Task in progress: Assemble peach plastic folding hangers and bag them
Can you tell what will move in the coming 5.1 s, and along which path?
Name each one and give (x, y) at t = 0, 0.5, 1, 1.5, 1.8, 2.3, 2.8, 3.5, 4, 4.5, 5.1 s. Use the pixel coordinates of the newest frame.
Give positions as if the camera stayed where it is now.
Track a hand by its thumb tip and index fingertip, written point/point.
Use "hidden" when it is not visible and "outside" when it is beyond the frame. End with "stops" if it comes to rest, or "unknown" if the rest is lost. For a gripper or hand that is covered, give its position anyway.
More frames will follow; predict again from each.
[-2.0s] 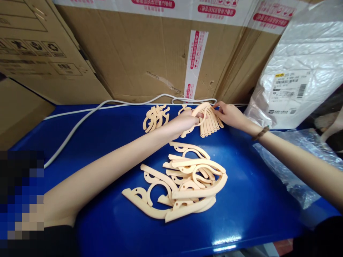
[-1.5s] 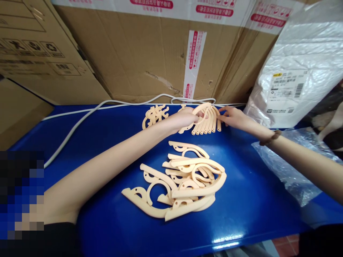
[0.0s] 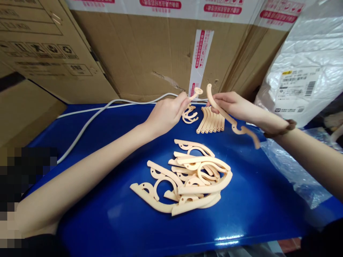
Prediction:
peach plastic folding hanger: (228, 116) (231, 104) (198, 99) (226, 85) (233, 113) (225, 119) (226, 118) hidden hidden hidden hidden
peach plastic folding hanger: (206, 166) (206, 166) (206, 166) (206, 166) (206, 166) (206, 166) (206, 158) (204, 135) (231, 122) (212, 107) (189, 90)
peach plastic hanger hook: (195, 94) (189, 111) (189, 112) (188, 114) (188, 114) (188, 114) hidden hidden hidden hidden hidden
left hand: (186, 101)/(186, 107) (195, 105)/(190, 109) (196, 94)/(198, 105) (178, 102)/(179, 108) (174, 109)/(172, 110) (189, 143)/(190, 131) (198, 125)/(198, 129) (198, 80)/(195, 97) (195, 89)/(188, 105) (175, 106)/(169, 104) (196, 96)/(197, 95)
right hand: (211, 101)/(210, 111) (232, 82)/(229, 82) (209, 100)/(207, 103) (226, 87)/(224, 90) (235, 117)/(233, 116) (231, 123)/(225, 119) (201, 148)/(206, 150) (199, 85)/(206, 89) (204, 98)/(205, 103) unknown

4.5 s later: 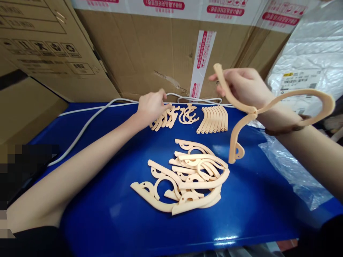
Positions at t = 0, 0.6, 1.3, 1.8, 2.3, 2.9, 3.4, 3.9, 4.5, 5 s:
peach plastic folding hanger: (213, 108) (191, 91) (190, 108) (182, 98) (177, 109) (227, 113) (227, 99) (198, 84) (218, 107) hidden
curved peach plastic hanger arm: hidden hidden (208, 96) (211, 107) (216, 111) (225, 121) hidden hidden hidden hidden
peach plastic hanger hook: hidden hidden hidden hidden hidden (193, 84) (193, 111) (191, 115) stops
left hand: (176, 106)/(170, 104) (197, 97)/(198, 96) (188, 122)/(191, 116) (186, 106)/(183, 109) (190, 88)/(185, 103) (193, 82)/(190, 96) (198, 96)/(194, 110) (195, 81)/(195, 96) (174, 106)/(171, 108) (179, 122)/(178, 105)

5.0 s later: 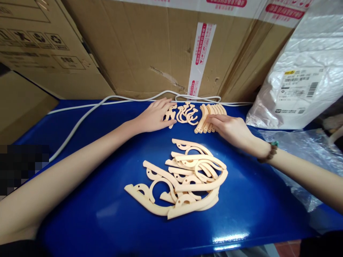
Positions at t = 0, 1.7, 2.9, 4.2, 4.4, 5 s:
peach plastic folding hanger: (204, 173) hidden (183, 107) (169, 101) (169, 102) (174, 105)
left hand: (177, 121)/(176, 103) (167, 101)/(162, 104) (184, 108)/(190, 102) (187, 89)/(179, 99) (187, 89)/(176, 98) (183, 73)/(190, 99)

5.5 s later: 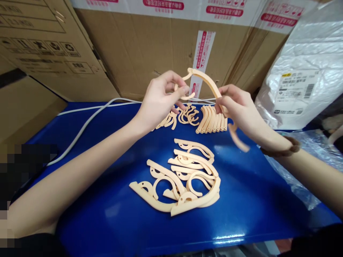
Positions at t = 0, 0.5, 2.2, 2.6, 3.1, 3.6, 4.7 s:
peach plastic folding hanger: (208, 83) (199, 112) (218, 93) (222, 116) hidden hidden hidden
peach plastic folding hanger: (202, 184) (202, 184) (202, 184) (202, 184) (202, 184) (200, 170) (259, 114)
left hand: (192, 90)/(189, 88) (197, 111)/(188, 126) unknown
right hand: (215, 100)/(213, 100) (211, 112)/(207, 113) (214, 91)/(214, 97) (219, 123)/(216, 124) (216, 125)/(213, 126) (192, 141)/(195, 143) (218, 85)/(212, 100)

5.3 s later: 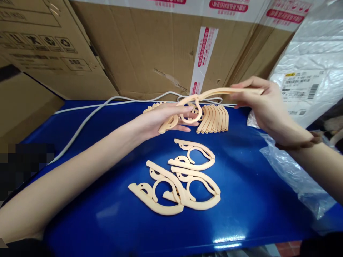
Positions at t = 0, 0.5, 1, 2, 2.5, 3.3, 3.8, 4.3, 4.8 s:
peach plastic folding hanger: (197, 101) (193, 108) (192, 120) (196, 112) (198, 111) (207, 101) (221, 110) (246, 132) (223, 98)
curved peach plastic hanger arm: hidden hidden (234, 109) (224, 113) (224, 116) (225, 119) (227, 123) hidden hidden
left hand: (195, 109)/(197, 112) (196, 125)/(206, 115) (196, 136)/(205, 127) (201, 122)/(209, 115) (201, 122)/(210, 115) (192, 88)/(185, 107) (195, 103)/(181, 115) (186, 102)/(186, 113) (206, 99)/(205, 115)
right hand: (231, 94)/(232, 90) (209, 108)/(207, 111) (227, 99)/(230, 107) (220, 108)/(220, 103) (220, 114)/(217, 108) (211, 103)/(209, 106) (217, 104)/(213, 106) (219, 102)/(216, 115) (245, 83)/(255, 79)

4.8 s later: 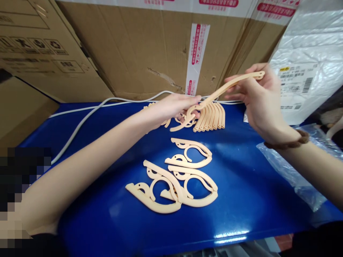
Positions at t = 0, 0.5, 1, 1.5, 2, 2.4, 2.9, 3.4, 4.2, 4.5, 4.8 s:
peach plastic folding hanger: (217, 94) (192, 93) (193, 102) (234, 104) (221, 114) hidden hidden hidden hidden hidden hidden
peach plastic folding hanger: (192, 155) (192, 155) (192, 155) (192, 155) (192, 155) (192, 154) (205, 132) (246, 114) (188, 98) (189, 104) (188, 110)
left hand: (200, 96)/(199, 112) (184, 86)/(186, 98) (188, 96)/(184, 108) (172, 103)/(167, 106) (182, 121)/(180, 117) (181, 139)/(181, 138) (190, 105)/(193, 107) (177, 88)/(175, 99) (189, 101)/(196, 102) (192, 115)/(195, 108) (189, 123)/(199, 118)
right hand: (238, 78)/(248, 74) (202, 94)/(203, 99) (192, 97)/(196, 111) (225, 99)/(229, 99) (224, 121)/(219, 123) (216, 124)/(210, 124) (196, 107)/(200, 104) (211, 91)/(212, 104) (220, 96)/(217, 94) (210, 110)/(205, 99) (205, 109)/(203, 111)

